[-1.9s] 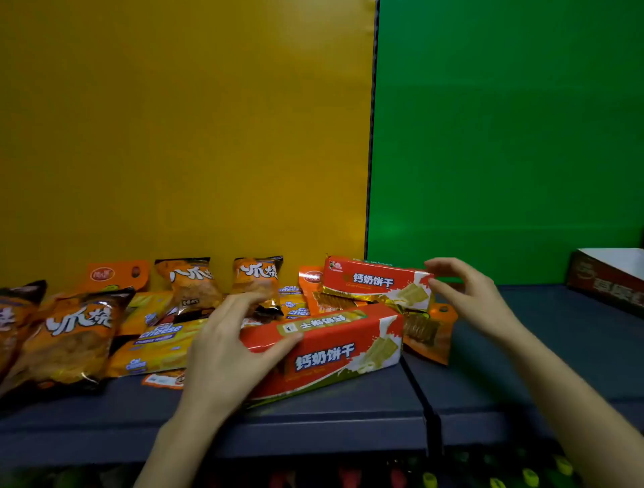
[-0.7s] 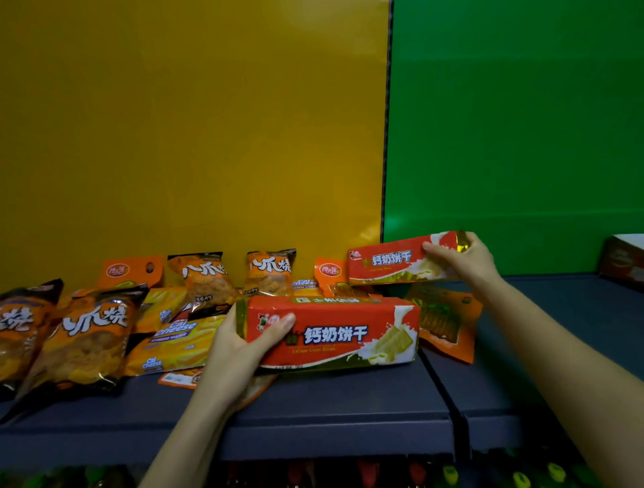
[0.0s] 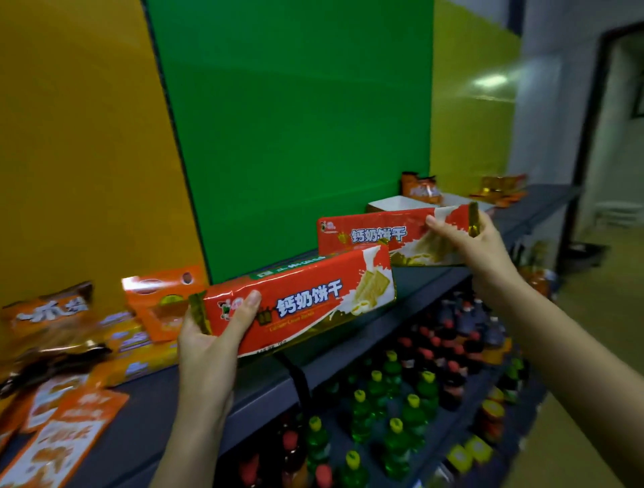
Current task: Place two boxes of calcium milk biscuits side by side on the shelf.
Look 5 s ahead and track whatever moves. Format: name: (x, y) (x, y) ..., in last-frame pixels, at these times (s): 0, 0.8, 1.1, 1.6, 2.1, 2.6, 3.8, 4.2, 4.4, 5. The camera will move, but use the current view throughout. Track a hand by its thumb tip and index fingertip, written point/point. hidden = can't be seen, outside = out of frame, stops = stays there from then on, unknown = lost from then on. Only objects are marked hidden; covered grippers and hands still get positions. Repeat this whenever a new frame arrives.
red calcium milk biscuit pack: (297, 302) (584, 242) (602, 223) (611, 193) (628, 181) (597, 173) (559, 164) stops
red calcium milk biscuit pack: (396, 236) outside outside outside outside (638, 154) (556, 177) (553, 176) (549, 177) (565, 170)
left hand: (256, 294)/(236, 281) (558, 232)/(532, 227) (587, 215)/(556, 209) (600, 185)/(581, 183) (610, 179)/(599, 179) (582, 170)/(567, 169) (531, 169)/(519, 175) (527, 173)/(528, 177) (525, 173)/(523, 177) (548, 173)/(542, 180)
right hand: (426, 218)/(439, 208) outside outside outside outside outside (569, 170)/(549, 169) (554, 171)/(539, 171) (549, 167)/(534, 172) (555, 170)/(549, 168)

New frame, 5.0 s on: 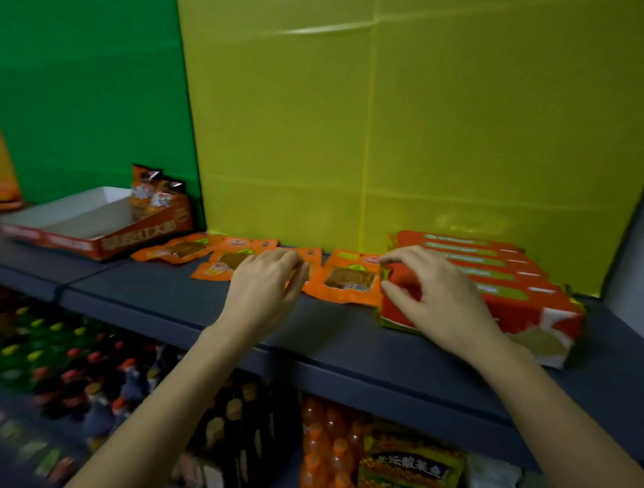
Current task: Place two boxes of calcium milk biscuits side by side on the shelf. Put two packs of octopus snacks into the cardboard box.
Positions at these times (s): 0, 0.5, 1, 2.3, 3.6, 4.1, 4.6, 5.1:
left hand: (306, 264)/(294, 277) (3, 304)/outside outside outside outside outside outside outside
right hand: (379, 278)/(375, 261) (54, 296)/(58, 273) outside outside outside outside outside outside

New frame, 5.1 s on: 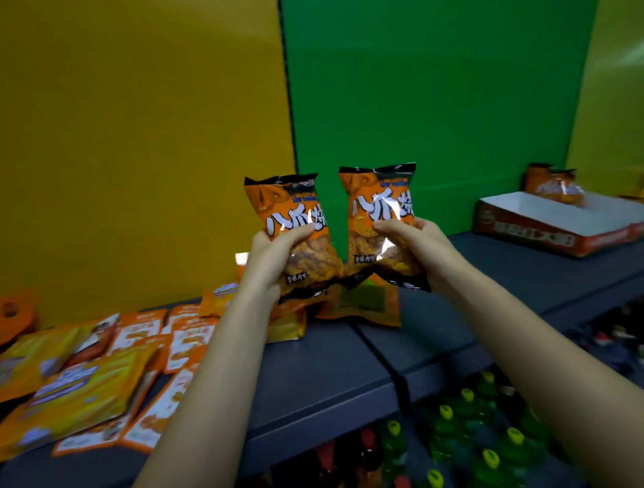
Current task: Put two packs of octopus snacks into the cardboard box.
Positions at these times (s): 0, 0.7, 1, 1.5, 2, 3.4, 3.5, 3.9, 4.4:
orange and black octopus snack bag: (295, 234) (575, 227) (627, 207) (608, 174) (585, 167) (561, 198) stops
orange and black octopus snack bag: (382, 225) outside outside outside outside (583, 197) (591, 195) (591, 189) (591, 189)
left hand: (318, 227)/(304, 222) (625, 218)/(583, 216) outside/(635, 197) outside/(618, 166) (613, 163)/(599, 159) (575, 197)/(549, 187) (575, 191)/(549, 184) (566, 183)/(552, 183) (563, 232)/(550, 238)
right hand: (372, 225)/(377, 224) outside outside outside outside/(633, 159) (594, 193)/(588, 172) (599, 184)/(601, 159) (602, 179)/(589, 174) (585, 222)/(562, 218)

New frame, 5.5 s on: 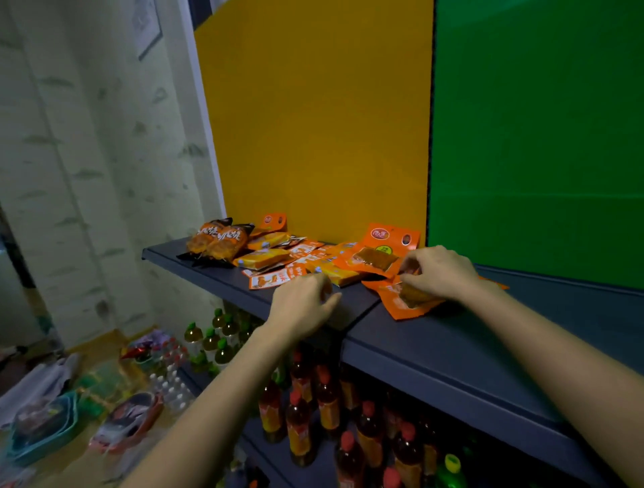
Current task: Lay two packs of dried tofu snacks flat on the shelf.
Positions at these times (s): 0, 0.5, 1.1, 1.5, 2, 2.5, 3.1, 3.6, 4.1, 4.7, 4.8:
flat orange dried tofu packet: (378, 253) (378, 253) (377, 254) (381, 252) (384, 242) (584, 290) hidden hidden hidden hidden hidden
flat orange dried tofu packet: (413, 296) (413, 296) (416, 290) (422, 287) (436, 283) outside hidden hidden hidden hidden hidden
left hand: (342, 286)/(328, 287) (363, 252)/(350, 242) (380, 252)/(359, 242) (378, 259)/(368, 239) (377, 243)/(382, 242) (560, 277)/(574, 271) unknown
right hand: (396, 271)/(397, 261) (432, 255)/(440, 248) (408, 274)/(462, 301) (407, 279)/(465, 280) (434, 279)/(451, 280) outside unknown

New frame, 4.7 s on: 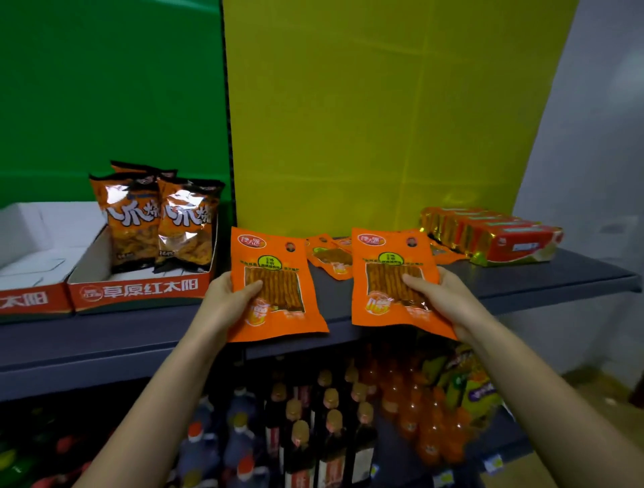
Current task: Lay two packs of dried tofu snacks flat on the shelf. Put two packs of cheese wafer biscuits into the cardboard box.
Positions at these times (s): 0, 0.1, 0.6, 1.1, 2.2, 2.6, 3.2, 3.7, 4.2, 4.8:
flat orange dried tofu packet: (274, 286) (273, 284) (278, 287) (276, 287) (263, 294) stops
flat orange dried tofu packet: (395, 281) (382, 278) (354, 282) (342, 281) hidden hidden hidden hidden hidden hidden
left hand: (261, 280)/(260, 273) (261, 276)/(258, 271) (269, 279)/(244, 264) (265, 276)/(240, 267) outside unknown
right hand: (400, 272)/(403, 267) (387, 270)/(390, 263) (362, 275)/(372, 266) (357, 275)/(358, 272) outside unknown

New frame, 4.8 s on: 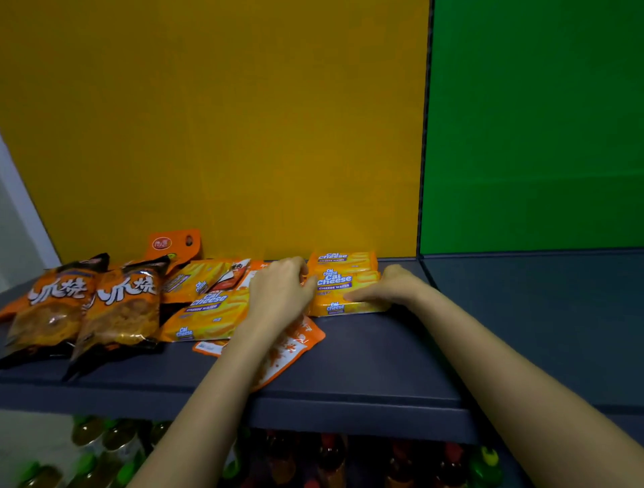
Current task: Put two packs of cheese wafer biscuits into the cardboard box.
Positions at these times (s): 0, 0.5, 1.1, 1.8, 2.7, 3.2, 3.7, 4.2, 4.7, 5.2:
yellow Cal Cheese wafer pack: (343, 262) (343, 262) (349, 268) (400, 257) outside outside outside outside outside outside
yellow Cal Cheese wafer pack: (345, 292) (352, 287) (448, 276) (514, 278) outside outside outside outside outside outside
left hand: (315, 266)/(305, 267) (311, 254)/(299, 257) (358, 264)/(322, 261) (399, 247)/(385, 246) outside outside outside outside outside outside
right hand: (342, 294)/(372, 282) (360, 288)/(365, 284) (463, 275)/(460, 278) (540, 273)/(531, 278) outside outside outside outside outside outside

